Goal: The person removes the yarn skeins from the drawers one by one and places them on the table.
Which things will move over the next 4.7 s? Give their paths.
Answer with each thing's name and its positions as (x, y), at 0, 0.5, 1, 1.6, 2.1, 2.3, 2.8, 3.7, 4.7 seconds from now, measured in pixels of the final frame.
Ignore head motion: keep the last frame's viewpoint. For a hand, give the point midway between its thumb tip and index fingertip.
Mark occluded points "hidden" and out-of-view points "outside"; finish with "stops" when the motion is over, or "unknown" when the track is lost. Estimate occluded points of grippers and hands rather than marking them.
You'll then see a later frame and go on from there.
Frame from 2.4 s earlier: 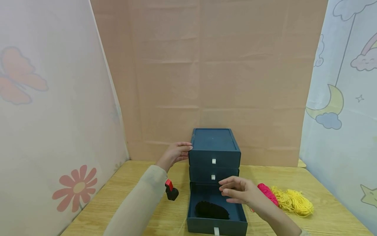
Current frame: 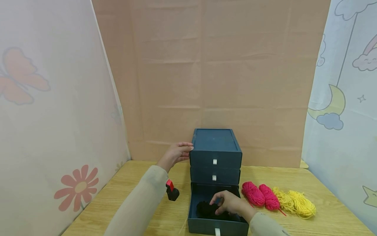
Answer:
thick black yarn skein: (213, 210) (214, 203) (225, 182) (254, 189) (261, 214) (262, 219) stops
right hand: (217, 212) (217, 202) (230, 182) (260, 186) (266, 215) (269, 221) (271, 225) (267, 221) unknown

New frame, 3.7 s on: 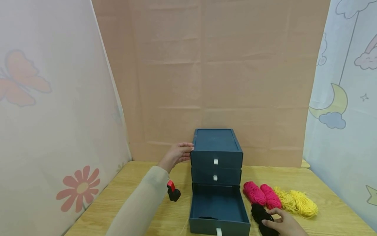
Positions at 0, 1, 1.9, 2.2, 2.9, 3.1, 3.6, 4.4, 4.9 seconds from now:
thin black yarn skein: (209, 218) (209, 218) (209, 218) (209, 218) (209, 218) (208, 217) (210, 216) (235, 185) (260, 187)

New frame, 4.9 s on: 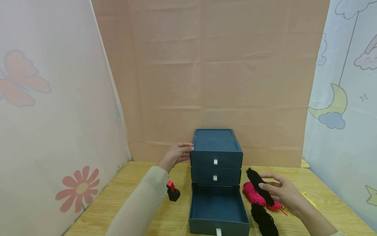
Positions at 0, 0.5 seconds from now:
thin black yarn skein: (260, 187) (275, 205)
right hand: (264, 183) (280, 202)

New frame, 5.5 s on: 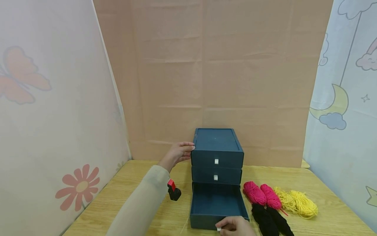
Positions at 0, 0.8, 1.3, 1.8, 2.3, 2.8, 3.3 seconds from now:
blue bottom drawer with white tab: (219, 209) (217, 200) (217, 195) (216, 191) stops
right hand: (222, 234) (220, 218) (220, 208) (220, 202) (220, 197) stops

